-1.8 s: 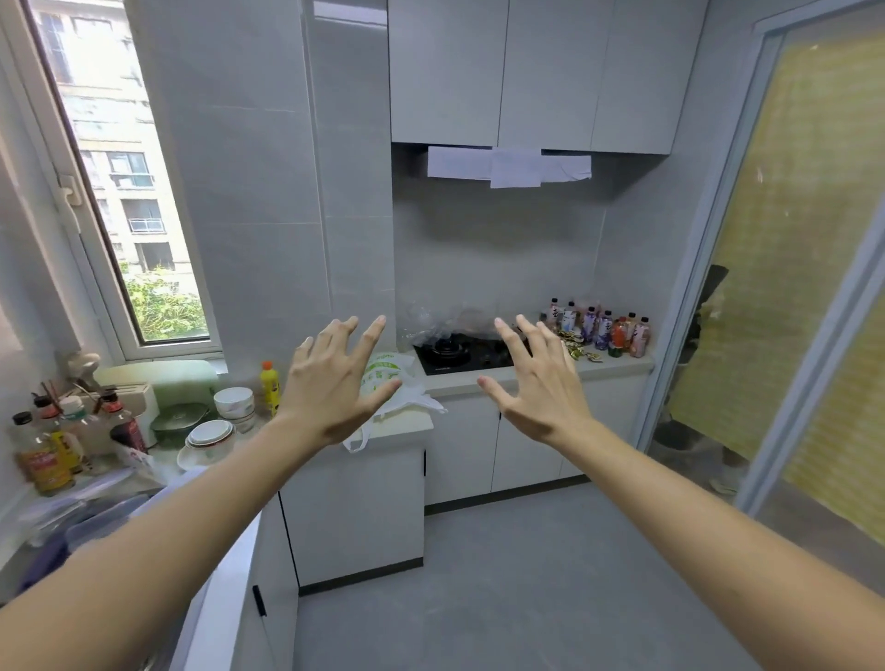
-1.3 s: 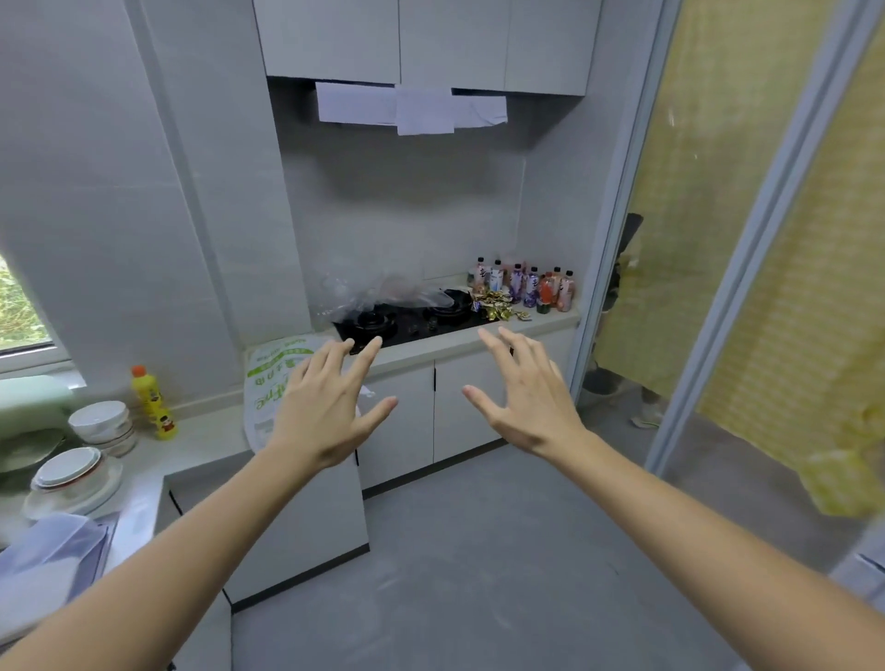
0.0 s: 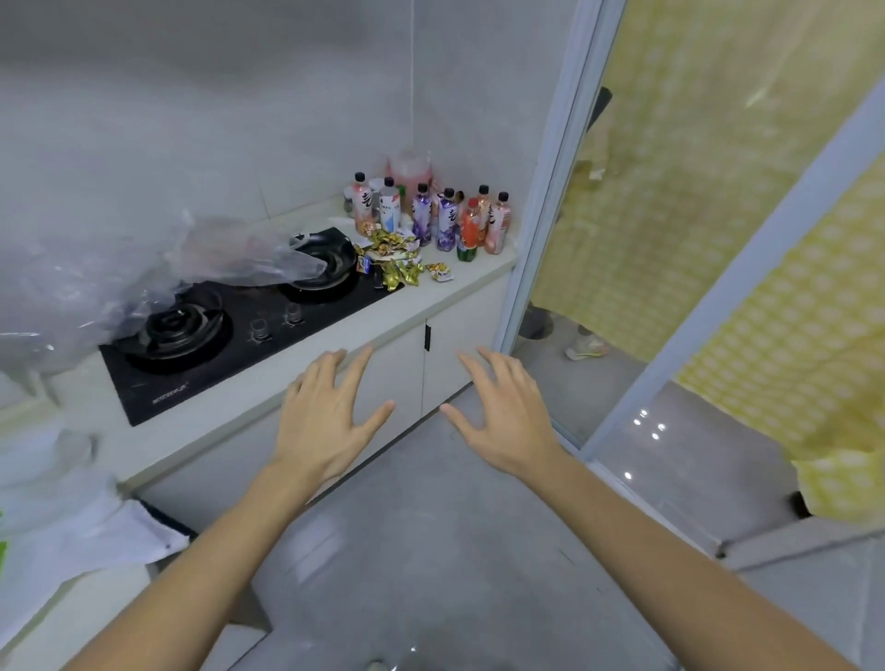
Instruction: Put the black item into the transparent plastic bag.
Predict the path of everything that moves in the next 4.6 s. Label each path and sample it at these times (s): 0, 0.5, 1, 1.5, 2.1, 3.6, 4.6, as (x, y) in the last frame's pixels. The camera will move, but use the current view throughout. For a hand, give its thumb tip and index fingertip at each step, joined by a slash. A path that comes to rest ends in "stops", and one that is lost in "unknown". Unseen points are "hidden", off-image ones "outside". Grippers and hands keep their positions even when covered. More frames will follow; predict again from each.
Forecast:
transparent plastic bag with red print: (242, 256) (242, 256) (242, 256) (242, 256) (238, 246) (395, 265) (353, 276)
left hand: (388, 399)/(364, 350) (418, 282)/(398, 256) (386, 241)/(364, 229) (324, 226)/(306, 221) (297, 250)/(277, 248) (385, 250)/(384, 250) (329, 276)/(333, 258)
right hand: (446, 401)/(463, 352) (438, 285)/(447, 252) (415, 237)/(417, 218) (349, 224)/(344, 209) (298, 227)/(294, 226) (442, 219)/(420, 210) (385, 245)/(370, 247)

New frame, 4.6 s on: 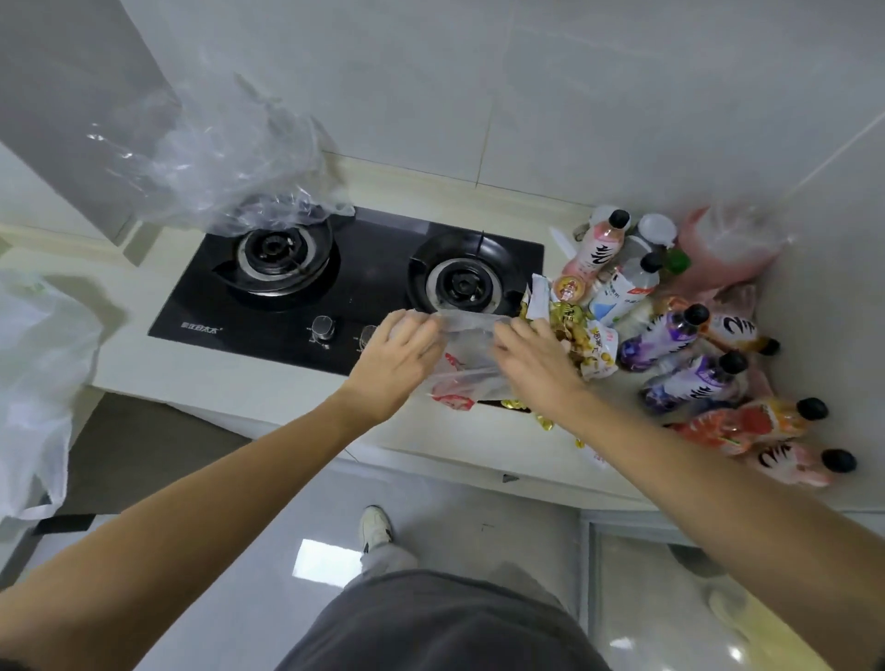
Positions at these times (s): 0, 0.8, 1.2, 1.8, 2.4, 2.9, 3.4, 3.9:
transparent plastic bag with red print: (463, 360) (464, 365) (453, 390) (446, 389) (440, 402) (436, 400) (440, 417) (444, 399)
left hand: (395, 368)/(430, 341) (442, 359)/(437, 353) (432, 402)/(414, 357) (384, 411)/(417, 394) (401, 423)/(403, 376) (389, 411)/(423, 387) (434, 465)/(437, 408) (439, 416)/(434, 402)
right hand: (528, 372)/(504, 357) (496, 371)/(524, 381) (509, 414)/(509, 351) (527, 399)/(501, 392) (498, 403)/(501, 386) (485, 426)/(483, 394) (495, 457)/(465, 399) (491, 429)/(469, 396)

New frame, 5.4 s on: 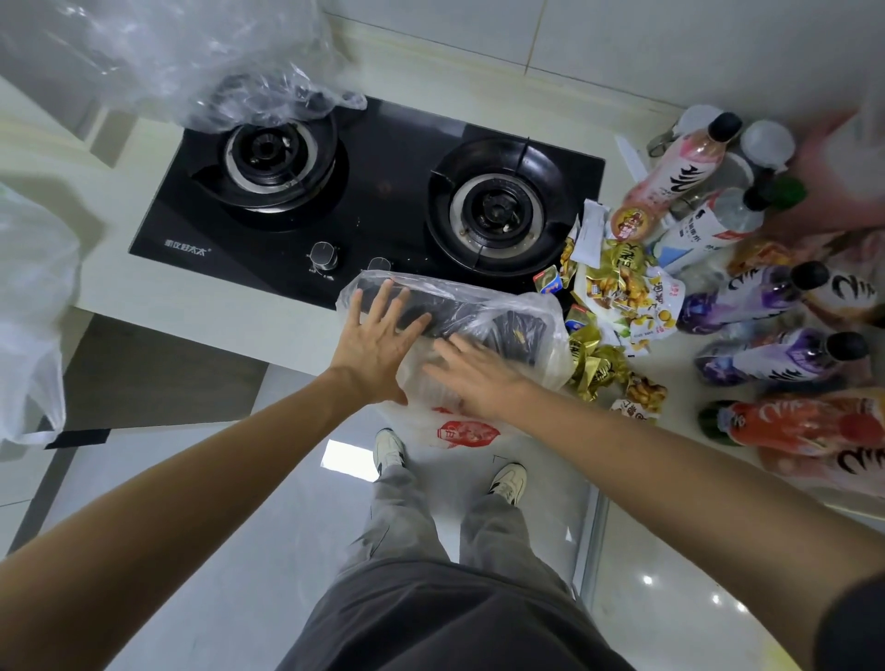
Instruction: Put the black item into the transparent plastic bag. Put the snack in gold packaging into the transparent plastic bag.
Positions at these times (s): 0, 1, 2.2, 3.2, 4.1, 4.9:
transparent plastic bag with red print: (456, 353) (446, 361) (470, 339) (481, 338) (451, 327) (451, 327)
white and orange snack packet: (640, 398) hidden hidden hidden hidden (648, 421)
left hand: (415, 398)/(425, 308) (408, 389)/(421, 367) (442, 372)/(445, 319) (454, 339)/(459, 316) (651, 449)/(660, 416) (620, 415)/(636, 381)
right hand: (471, 393)/(430, 364) (515, 361)/(495, 323) (546, 367)/(513, 362) (540, 360)/(526, 336) (650, 430)/(651, 390) (651, 464)/(659, 411)

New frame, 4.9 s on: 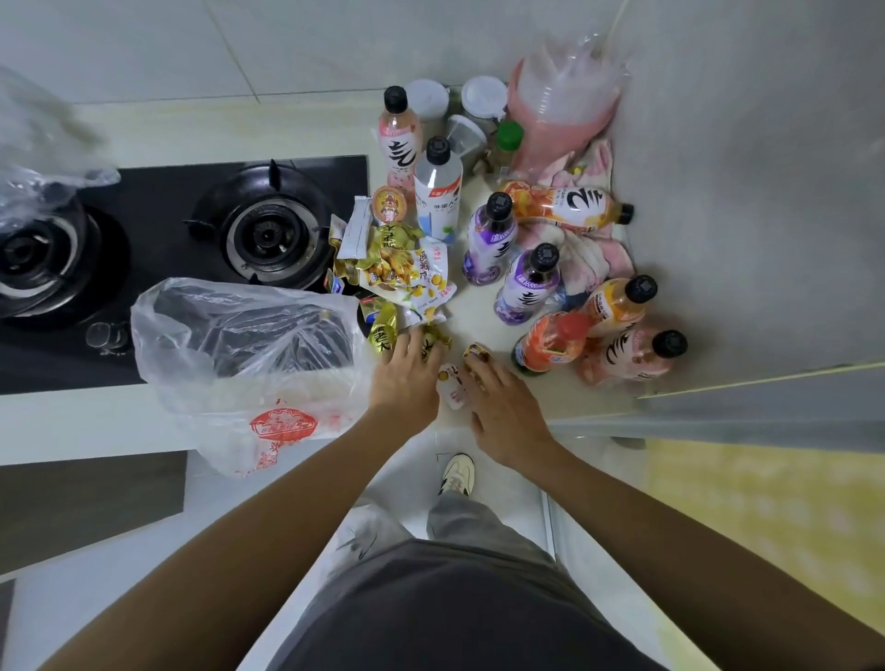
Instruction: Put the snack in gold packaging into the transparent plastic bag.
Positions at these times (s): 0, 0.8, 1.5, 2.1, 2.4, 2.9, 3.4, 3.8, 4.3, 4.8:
gold foil snack: (426, 340) (440, 355) (254, 351) (240, 354) (237, 351) (208, 361) stops
white and orange snack packet: (456, 380) (467, 379) (281, 347) (255, 346) (249, 346) (254, 344) (260, 342) (260, 342) (260, 342) hidden
white and orange snack packet: (429, 270) (429, 270) (429, 270) (429, 270) (429, 270) (429, 270) (429, 270) (420, 264) (369, 278) (255, 317)
white and yellow snack packet: hidden hidden hidden (427, 308) (427, 308) (427, 308) (427, 308) (432, 304) (424, 289) (362, 296)
left hand: (425, 385)/(433, 349) (441, 373)/(435, 345) (254, 360)/(233, 340) (225, 366)/(214, 345) (218, 362)/(205, 344) (283, 344)/(279, 325) (399, 293)/(399, 250) (407, 289)/(396, 262) (367, 306)/(343, 285) (266, 347)/(234, 335)
right hand: (475, 419)/(467, 368) (467, 391)/(483, 388) (280, 338)/(303, 354) (257, 352)/(272, 356) (249, 353)/(273, 348) (326, 329)/(334, 329) (428, 299)/(451, 282) (440, 296)/(445, 297) (420, 282)/(433, 297) (358, 315)/(376, 328)

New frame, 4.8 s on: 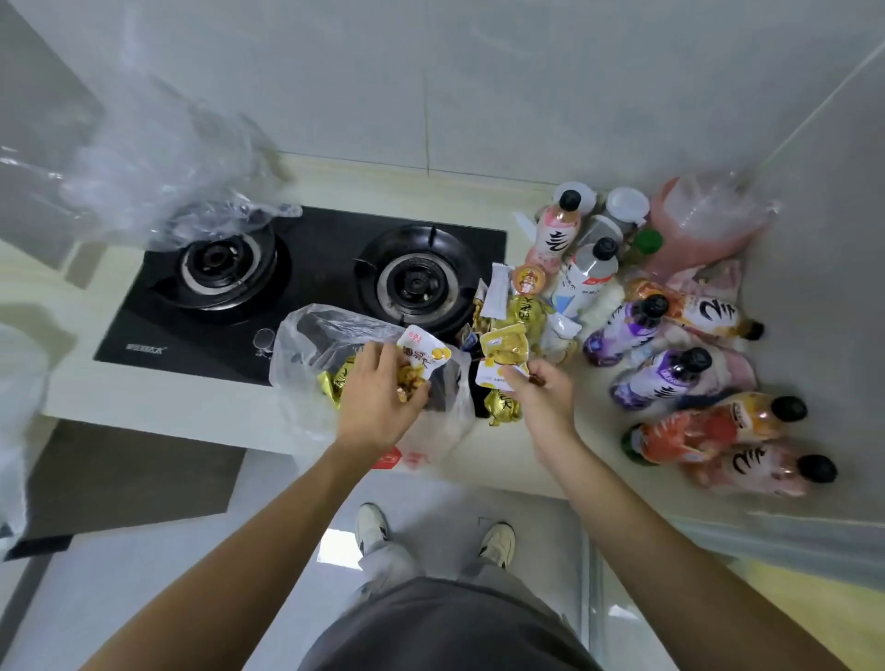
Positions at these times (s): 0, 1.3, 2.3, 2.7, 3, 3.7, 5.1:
gold foil snack: (526, 313) (526, 313) (521, 337) (517, 346) (526, 348) (371, 377) (371, 368)
white and orange snack packet: hidden (553, 333) (545, 332) (549, 357) (559, 349) (406, 381) (391, 409)
cream coconut snack pouch: hidden (511, 340) (511, 340) (511, 340) (511, 340) (511, 340) (536, 338)
left hand: (427, 384)/(402, 368) (441, 359)/(427, 353) (522, 358)/(529, 313) (503, 362)/(514, 327) (520, 372)/(518, 327) (366, 399)/(350, 362) (523, 409)/(517, 364)
right hand: (504, 373)/(515, 387) (501, 371)/(502, 371) (538, 327)/(543, 327) (566, 359)/(561, 345) (575, 358)/(567, 348) (428, 374)/(419, 368) (544, 350)/(557, 352)

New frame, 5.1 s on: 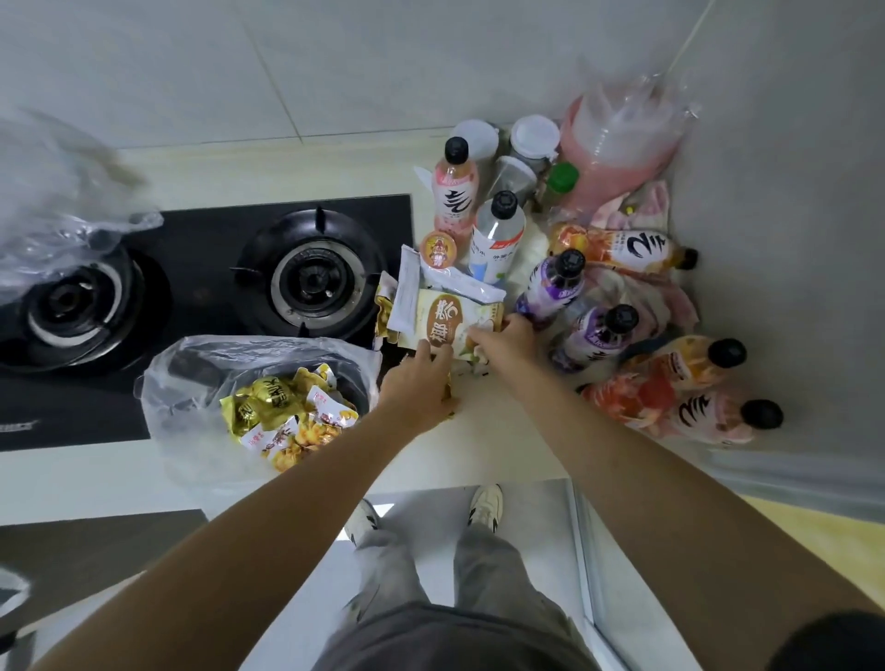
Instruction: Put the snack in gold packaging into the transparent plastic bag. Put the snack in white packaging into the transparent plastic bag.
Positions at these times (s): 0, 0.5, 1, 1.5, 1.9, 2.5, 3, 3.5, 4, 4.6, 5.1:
gold foil snack: (447, 394) (454, 384) (306, 408) (218, 422) (210, 418) (199, 412) (225, 438) stops
cream coconut snack pouch: (454, 322) (477, 331) (381, 338) (283, 391) (275, 389) (293, 386) stops
white stick sachet: hidden hidden hidden (451, 344) (451, 344) (451, 344) (451, 344) (451, 344) (437, 359) (432, 363) (243, 399)
white stick sachet: hidden hidden hidden (473, 335) (473, 335) (473, 335) (473, 335) (473, 335) (496, 366) (486, 390) (302, 415)
left hand: (457, 400)/(443, 351) (457, 414)/(451, 376) (334, 418)/(317, 382) (256, 430)/(232, 405) (252, 431)/(227, 415) (255, 440)/(239, 422) (409, 392)/(400, 367) (459, 398)/(460, 348) (474, 402)/(459, 379) (447, 405)/(435, 392) (266, 435)/(249, 431)
right hand: (469, 330)/(485, 327) (502, 349)/(497, 331) (413, 351)/(418, 330) (314, 419)/(337, 373) (316, 405)/(323, 373) (356, 398)/(352, 369) (469, 383)/(469, 351) (488, 393)/(478, 351) (491, 396)/(503, 372) (490, 396)/(500, 386) (301, 410)/(301, 398)

